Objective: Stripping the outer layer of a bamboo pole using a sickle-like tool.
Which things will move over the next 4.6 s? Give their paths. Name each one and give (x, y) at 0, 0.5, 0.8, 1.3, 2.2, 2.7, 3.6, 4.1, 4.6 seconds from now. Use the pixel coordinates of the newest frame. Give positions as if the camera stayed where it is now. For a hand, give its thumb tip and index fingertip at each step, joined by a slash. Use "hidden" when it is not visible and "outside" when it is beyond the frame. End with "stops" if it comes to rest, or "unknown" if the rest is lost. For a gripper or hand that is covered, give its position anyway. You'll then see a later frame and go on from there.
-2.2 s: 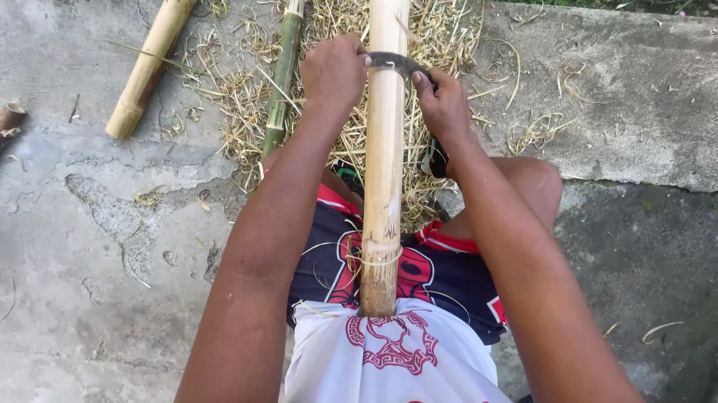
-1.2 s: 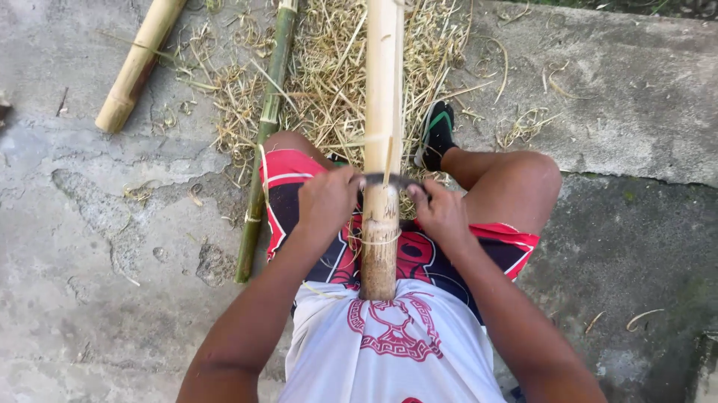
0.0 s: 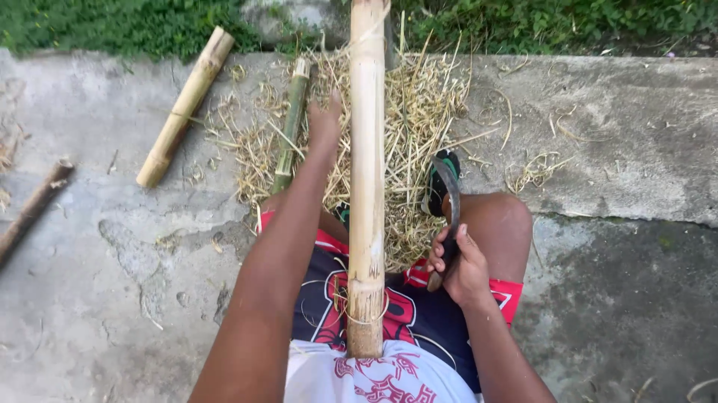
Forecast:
curved sickle with dark handle: (454, 210) (445, 228) (442, 216) (431, 52) (394, 71) (396, 80) outside (399, 32) (400, 24)
long pale stripped bamboo pole: (367, 168) (384, 176) (382, 177) (382, 153) stops
left hand: (334, 93)/(313, 100) (395, 197)/(393, 189) (389, 181)/(375, 175) (335, 100)/(316, 82) (368, 69)/(372, 76) (361, 71)/(360, 76) outside (366, 21)/(359, 26) (369, 11)/(362, 21)
right hand: (467, 226)/(443, 238) (456, 242)/(438, 252) (453, 232)/(439, 243) (447, 74)/(443, 90) (400, 76)/(418, 93) (409, 91)/(415, 108) (409, 0)/(417, 23) (411, 40)/(415, 57) (413, 34)/(416, 48)

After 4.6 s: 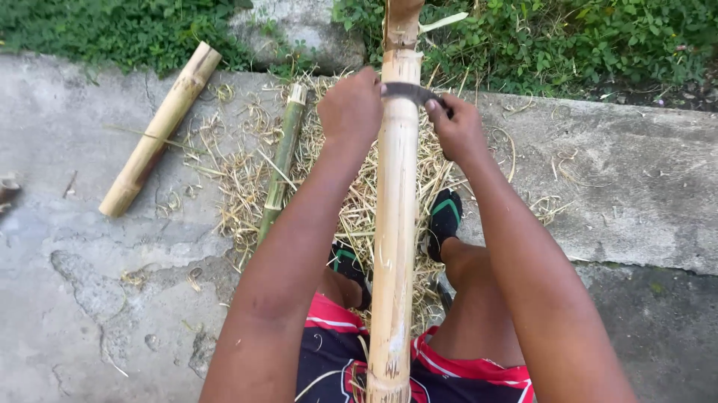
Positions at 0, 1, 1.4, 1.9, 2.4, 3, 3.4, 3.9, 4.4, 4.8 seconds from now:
curved sickle with dark handle: (416, 94) (418, 92) (415, 134) (420, 52) (412, 106) (411, 59) (412, 85) (414, 130) (414, 234) (408, 95)
left hand: (383, 82)/(373, 90) (384, 79)/(368, 86) (378, 126)/(369, 133) (380, 41)/(374, 43) (371, 99)/(363, 100) (373, 53)/(368, 59) (374, 81)/(371, 85) (381, 115)/(372, 122) (376, 231)/(366, 238) (373, 88)/(366, 91)
right hand: (429, 104)/(429, 115) (430, 102)/(429, 118) (425, 144)/(427, 159) (429, 66)/(430, 85) (422, 111)/(429, 127) (425, 63)/(438, 76) (427, 92)/(437, 104) (427, 141)/(429, 160) (426, 243)/(435, 248) (422, 103)/(429, 121)

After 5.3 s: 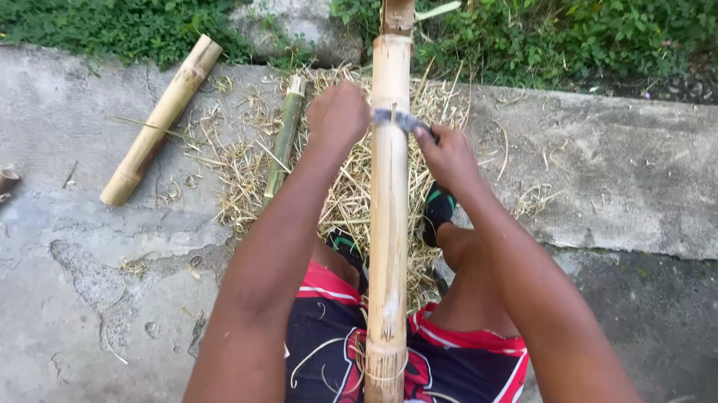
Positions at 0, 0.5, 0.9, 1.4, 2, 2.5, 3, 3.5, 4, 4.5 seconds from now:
curved sickle with dark handle: (406, 121) (411, 100) (409, 146) (410, 238) (406, 229) (400, 173) (403, 303) (413, 153) (413, 152) (411, 201)
left hand: (366, 101)/(361, 106) (377, 94)/(367, 99) (374, 142)/(366, 147) (374, 233)/(364, 237) (365, 228)/(361, 230) (367, 177)/(364, 182) (366, 311)/(361, 315) (371, 145)/(367, 156) (373, 142)/(364, 144) (375, 199)/(363, 202)
right hand: (419, 131)/(425, 147) (424, 112)/(431, 131) (420, 157)/(433, 172) (422, 247)/(439, 257) (417, 238)/(435, 242) (407, 184)/(428, 191) (417, 300)/(433, 297) (426, 161)/(435, 172) (421, 160)/(425, 168) (419, 207)/(427, 214)

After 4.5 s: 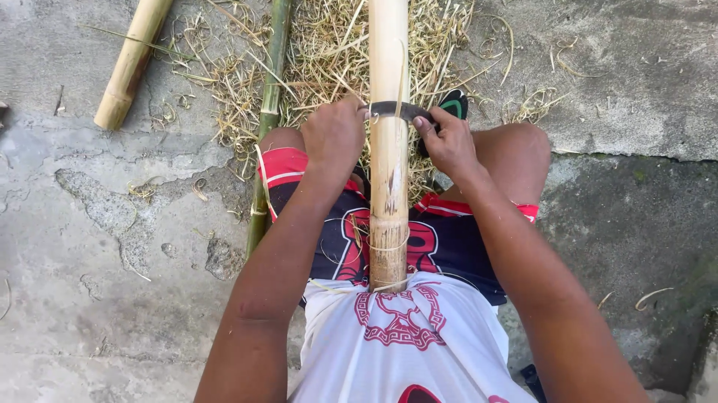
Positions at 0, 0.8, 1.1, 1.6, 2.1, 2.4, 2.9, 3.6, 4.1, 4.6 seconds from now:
curved sickle with dark handle: (408, 111) (410, 113) (413, 117) (404, 189) (405, 130) (402, 217) (408, 91) (409, 153) (405, 211) (462, 122)
left hand: (369, 109)/(357, 114) (369, 105)/(362, 110) (365, 98)/(362, 103) (360, 193)/(356, 198) (369, 126)/(360, 128) (361, 225)/(361, 227) (378, 82)/(363, 80) (375, 152)/(364, 157) (368, 224)/(362, 226) (366, 138)/(348, 101)
right hand: (417, 117)/(426, 127) (420, 122)/(421, 131) (425, 129)/(428, 141) (414, 194)/(424, 193) (419, 138)/(426, 145) (416, 217)/(423, 218) (418, 103)/(419, 112) (416, 159)/(420, 163) (419, 214)/(418, 212) (459, 170)/(457, 159)

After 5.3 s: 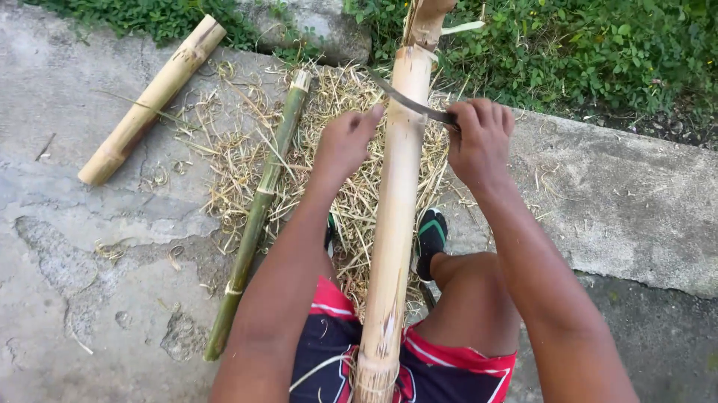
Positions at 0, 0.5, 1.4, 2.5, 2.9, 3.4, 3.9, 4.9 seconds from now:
curved sickle with dark handle: (432, 113) (413, 73) (416, 49) (422, 50) (422, 47) (423, 32) (425, 58) (430, 31)
left hand: (379, 109)/(370, 136) (376, 64)/(381, 76) (383, 23)/(391, 41) (385, 26)/(396, 46) (386, 28)/(393, 38) outside/(392, 16) (390, 25)/(398, 48) outside/(404, 11)
right hand: (451, 124)/(453, 109) (448, 72)/(438, 63) (447, 61)/(441, 50) (449, 58)/(442, 48) (451, 59)/(444, 42) (451, 40)/(445, 26) (450, 69)/(445, 59) (456, 41)/(450, 34)

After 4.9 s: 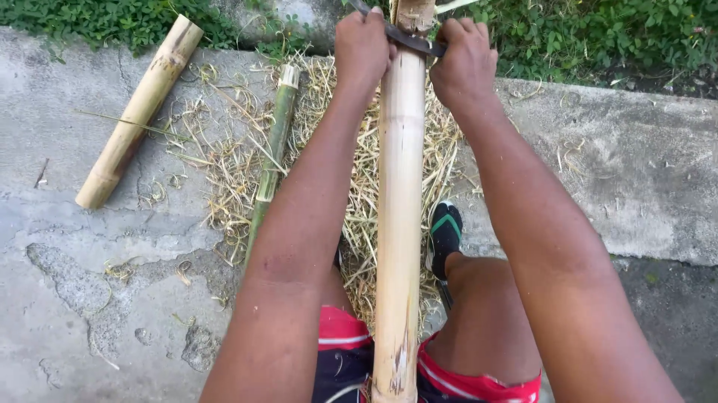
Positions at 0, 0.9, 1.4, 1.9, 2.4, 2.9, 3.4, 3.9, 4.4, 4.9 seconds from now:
curved sickle with dark handle: (420, 45) (415, 29) (416, 53) (421, 64) (419, 11) (417, 31) (431, 52) (428, 107) (424, 72) (417, 37)
left hand: (374, 7)/(389, 28) outside/(380, 4) (370, 40)/(388, 46) (372, 56)/(386, 69) outside/(380, 9) (368, 14)/(385, 32) (414, 99)/(376, 84) (408, 154)/(412, 154) (376, 43)/(383, 63) (374, 11)/(386, 26)
right hand: (449, 51)/(442, 44) (452, 35)/(445, 19) (453, 49)/(450, 36) (455, 66)/(448, 52) (454, 21)/outside (454, 28)/(450, 9) (456, 78)/(451, 57) (453, 125)/(451, 109) (455, 79)/(449, 66) (451, 46)/(445, 40)

